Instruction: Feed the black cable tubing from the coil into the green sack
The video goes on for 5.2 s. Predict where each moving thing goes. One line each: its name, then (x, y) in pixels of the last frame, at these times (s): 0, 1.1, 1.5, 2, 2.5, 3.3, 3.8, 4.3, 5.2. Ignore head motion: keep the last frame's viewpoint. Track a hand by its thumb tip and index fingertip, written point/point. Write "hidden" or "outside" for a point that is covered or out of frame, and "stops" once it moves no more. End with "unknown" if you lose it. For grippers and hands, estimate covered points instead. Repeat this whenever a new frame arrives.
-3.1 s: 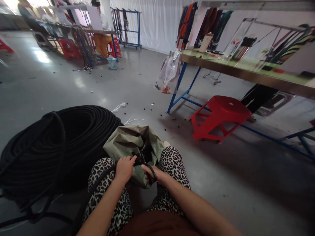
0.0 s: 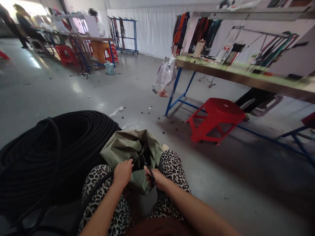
left hand: (132, 165)/(132, 161) (132, 166)/(134, 162) (133, 168)/(135, 164) (135, 167)/(136, 164) (133, 167)/(136, 162) (134, 169)/(133, 165) (133, 170)/(135, 165) (133, 171)/(134, 169) (132, 167)/(133, 163)
right hand: (143, 166)/(145, 175) (141, 169)/(142, 179) (141, 171)/(143, 179) (141, 171)/(143, 179) (142, 169)/(143, 180) (143, 172)/(145, 180) (144, 177)/(145, 179) (143, 180)/(145, 182) unknown

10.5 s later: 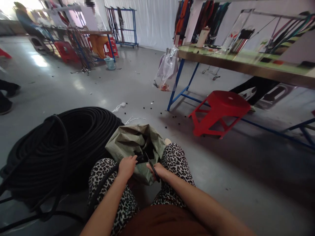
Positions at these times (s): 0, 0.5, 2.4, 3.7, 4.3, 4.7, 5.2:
black cable tubing: (127, 163) (127, 162) (102, 176) (111, 192) (125, 170) (133, 175) (123, 173)
black-handled scissors: (152, 165) (151, 165) hidden (165, 152) (162, 154) (150, 156) (149, 169)
left hand: (136, 161)/(137, 157) (136, 160)/(136, 156) (115, 167)/(116, 155) outside/(84, 220) (117, 176)/(118, 163) (140, 168)/(142, 160) (131, 165)/(131, 160)

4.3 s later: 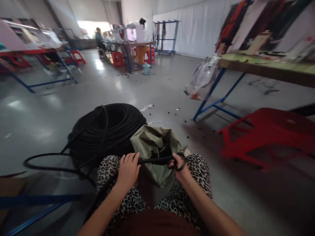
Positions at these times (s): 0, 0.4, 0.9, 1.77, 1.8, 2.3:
black cable tubing: (144, 161) (149, 168) (141, 163) (144, 166) stops
black-handled scissors: (180, 159) (168, 157) (164, 169) stops
left hand: (136, 163)/(139, 154) (157, 165)/(159, 159) (149, 159)/(149, 155) (153, 164)/(154, 159) (154, 164)/(154, 160) (155, 165)/(158, 162)
right hand: (173, 153)/(175, 158) (159, 160)/(162, 166) (158, 173)/(165, 180) (156, 171)/(161, 179) stops

